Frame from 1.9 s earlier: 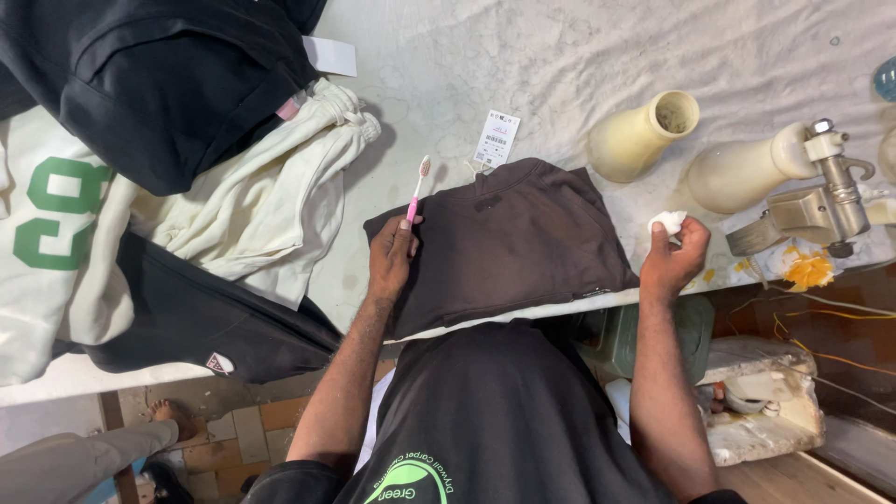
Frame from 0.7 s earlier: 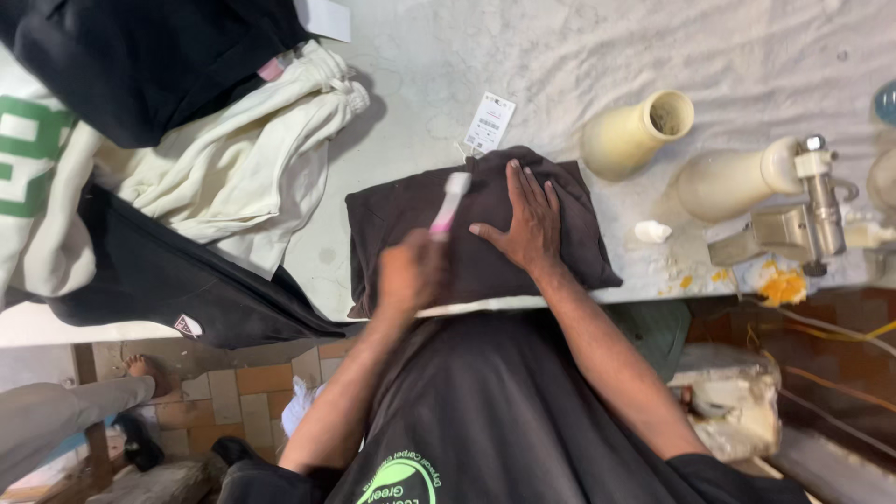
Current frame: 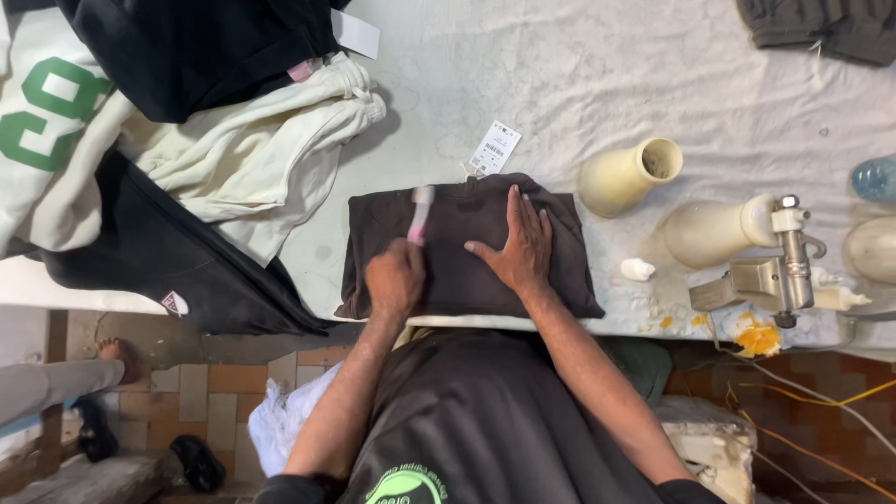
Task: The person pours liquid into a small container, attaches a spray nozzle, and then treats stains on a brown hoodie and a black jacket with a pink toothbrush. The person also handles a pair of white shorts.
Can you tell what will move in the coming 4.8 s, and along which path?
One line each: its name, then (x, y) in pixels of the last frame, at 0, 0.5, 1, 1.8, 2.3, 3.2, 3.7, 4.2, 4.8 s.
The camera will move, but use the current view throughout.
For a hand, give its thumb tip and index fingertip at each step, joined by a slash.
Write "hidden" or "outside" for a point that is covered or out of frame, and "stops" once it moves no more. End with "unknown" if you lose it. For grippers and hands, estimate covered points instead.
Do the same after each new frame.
pink toothbrush: (419, 224) (403, 204) (434, 203) (346, 187) stops
folded brown hoodie: (468, 253) (468, 253) (468, 253) (468, 253) (455, 244) outside outside stops
black hooded jacket with pink trim: (196, 49) (196, 49) (196, 49) (196, 49) (196, 49) (196, 49) (196, 49) (196, 49) outside
left hand: (421, 238)/(416, 253) (414, 226)/(409, 237) (422, 218)/(417, 229) (330, 198)/(323, 204) (375, 279)/(342, 259) outside (359, 173)/(341, 137) outside outside
right hand: (461, 242)/(514, 178) (456, 246)/(512, 180) (455, 241)/(507, 176) (488, 236)/(545, 199) (536, 267)/(550, 261) outside outside (535, 271)/(536, 266) (453, 239)/(413, 235)

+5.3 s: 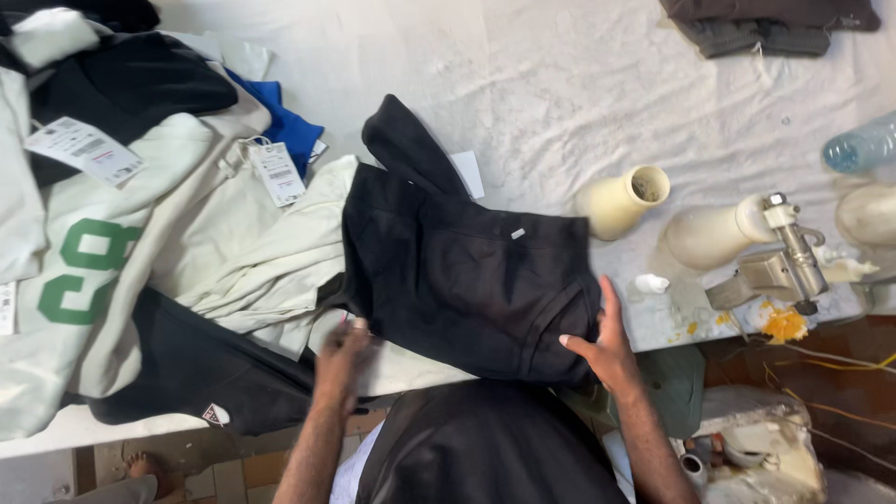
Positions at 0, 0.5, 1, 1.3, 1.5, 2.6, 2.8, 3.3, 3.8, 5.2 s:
black hooded jacket with pink trim: (465, 280) (458, 293) (472, 327) (469, 319) stops
left hand: (366, 327)/(354, 322) (355, 309)/(349, 294) (382, 355)/(373, 334) (431, 299)/(426, 269) (426, 300)/(422, 270) (531, 289)/(518, 275) (538, 284)/(521, 269) (539, 271)/(526, 267) (535, 265)/(526, 264) (496, 292)/(490, 267)
right hand: (565, 339)/(601, 281) (608, 321)/(613, 318) (565, 340)/(566, 332) (504, 296)/(513, 283) (503, 295)/(514, 285) (516, 307)/(529, 302) (498, 320)/(504, 307) (520, 292)/(533, 282) (522, 286)/(531, 286) (661, 302)/(696, 280)

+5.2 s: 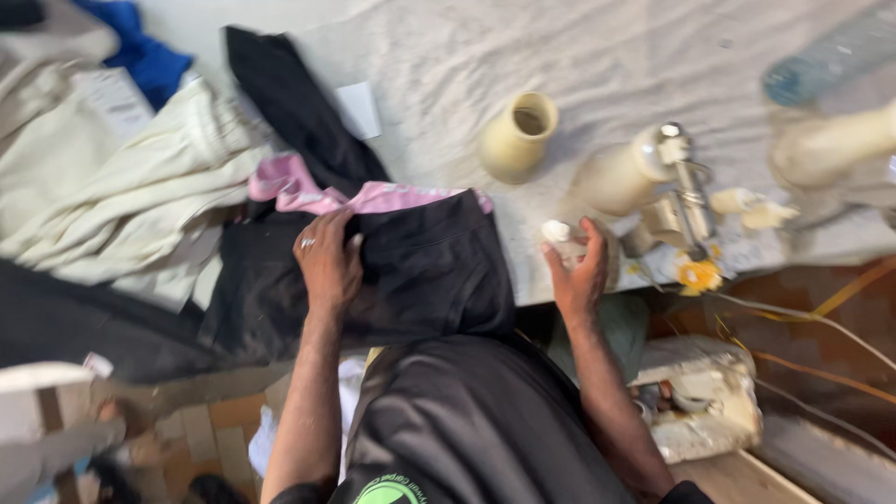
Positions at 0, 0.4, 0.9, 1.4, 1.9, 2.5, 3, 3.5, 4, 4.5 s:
small white squeeze bottle: (557, 231) (484, 246) (399, 259) (389, 275) (378, 265) (392, 245) (392, 233) (394, 230) (398, 244) (397, 236)
left hand: (361, 239)/(350, 211) (335, 227)/(325, 216) (313, 211)/(306, 209) (316, 234)/(312, 218) (309, 225)/(300, 223) (310, 225)/(302, 223) stops
right hand: (547, 249)/(583, 225) (468, 261)/(474, 239) (368, 263)/(372, 243) (350, 276)/(354, 258) (342, 270)/(347, 255) (355, 249)/(362, 235) (358, 237)/(362, 222) (362, 230)/(366, 217) (370, 245)/(373, 233) (368, 237)/(372, 224)

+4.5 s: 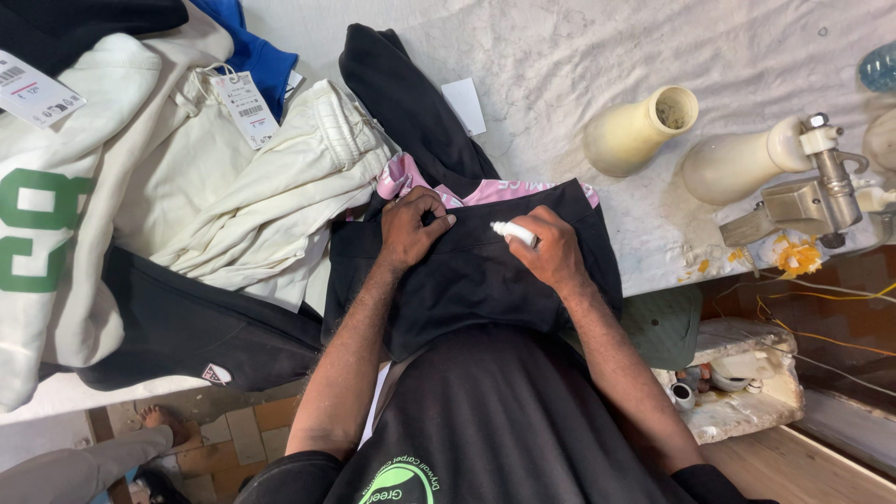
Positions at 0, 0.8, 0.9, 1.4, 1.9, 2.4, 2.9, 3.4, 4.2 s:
pink toothbrush: hidden hidden hidden hidden hidden hidden hidden (324, 305) (441, 248)
small white squeeze bottle: (515, 232) (669, 224) stops
black hooded jacket with pink trim: (470, 263) (470, 263) (470, 263) (467, 269) (452, 289) (458, 271) (477, 255) (470, 256) (496, 260)
left hand: (452, 221)/(439, 220) (439, 225)/(429, 215) (436, 227)/(427, 216) (462, 168)/(478, 152) (425, 361)/(427, 326) (423, 214)/(437, 165) (343, 266)/(326, 249) (316, 340)/(309, 321) (448, 267)/(441, 280)
right hand: (511, 235)/(514, 222) (655, 222)/(681, 209) (655, 226)/(683, 212) (522, 274)/(536, 244) (538, 281)/(517, 247) (554, 259)/(570, 243) (564, 222)/(606, 190) (573, 258)/(597, 230) (504, 287)/(545, 203)

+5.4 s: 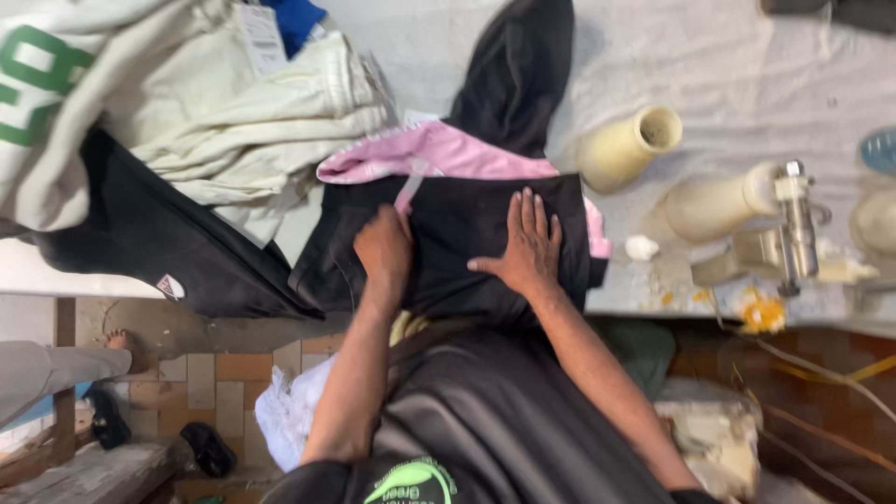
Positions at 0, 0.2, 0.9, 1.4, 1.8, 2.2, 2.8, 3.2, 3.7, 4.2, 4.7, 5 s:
pink toothbrush: (406, 195) (408, 200) (472, 196) (472, 180) (471, 183) (468, 204) (472, 215) (451, 181) (432, 175) (424, 153) (421, 40) (421, 40)
left hand: (418, 220)/(407, 234) (416, 216)/(403, 227) (467, 159)/(449, 174) (462, 191)/(444, 199) (461, 198)/(446, 212) (460, 209)/(444, 219) (466, 211)/(448, 213) (459, 194)/(441, 204) (438, 193)/(420, 201) (441, 162)/(423, 166) (389, 69)/(384, 40) (331, 194)/(319, 178)
right hand: (463, 263)/(517, 185) (464, 263)/(520, 187) (463, 262)/(524, 180) (463, 261)/(523, 180) (465, 264)/(524, 183) (463, 266)/(525, 186) (467, 273)/(526, 194) (466, 267)/(528, 188) (464, 268)/(523, 189) (458, 265)/(520, 187) (499, 210)/(544, 185) (540, 208)/(576, 198)

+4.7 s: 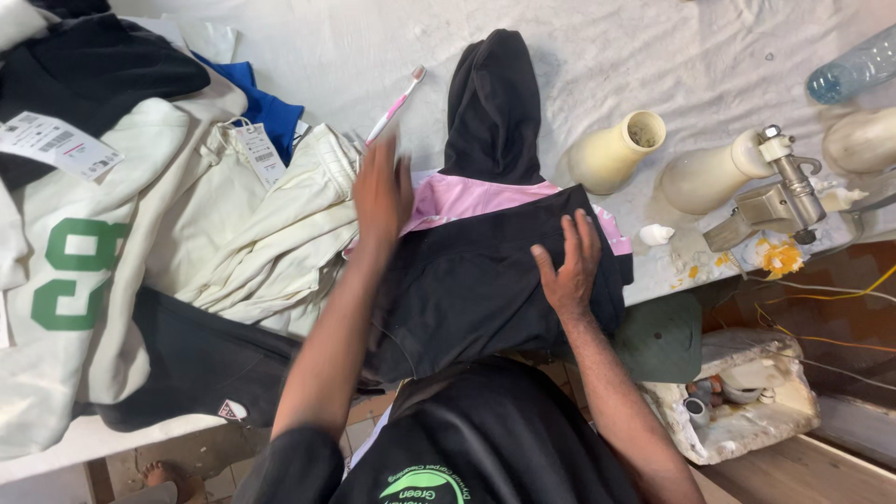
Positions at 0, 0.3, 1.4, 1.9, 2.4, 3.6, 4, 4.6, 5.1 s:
black hooded jacket with pink trim: (490, 273) (478, 278) (500, 283) (491, 305) (456, 292) (510, 287) (506, 279) (502, 297) (494, 324)
left hand: (406, 155)/(396, 133) (368, 276)/(353, 265) (506, 368)/(502, 335) (125, 357)/(54, 320) (326, 349)/(273, 304) (499, 153)/(506, 137) (428, 354)/(441, 336) (424, 380)/(387, 368) (361, 440)/(342, 432)
right hand: (531, 245)/(566, 212) (562, 230)/(592, 212) (587, 278)/(602, 260) (472, 344)/(471, 314) (606, 254)/(593, 240) (579, 334)/(580, 336) (570, 328)/(580, 300) (579, 380)/(557, 364) (602, 375)/(584, 363)

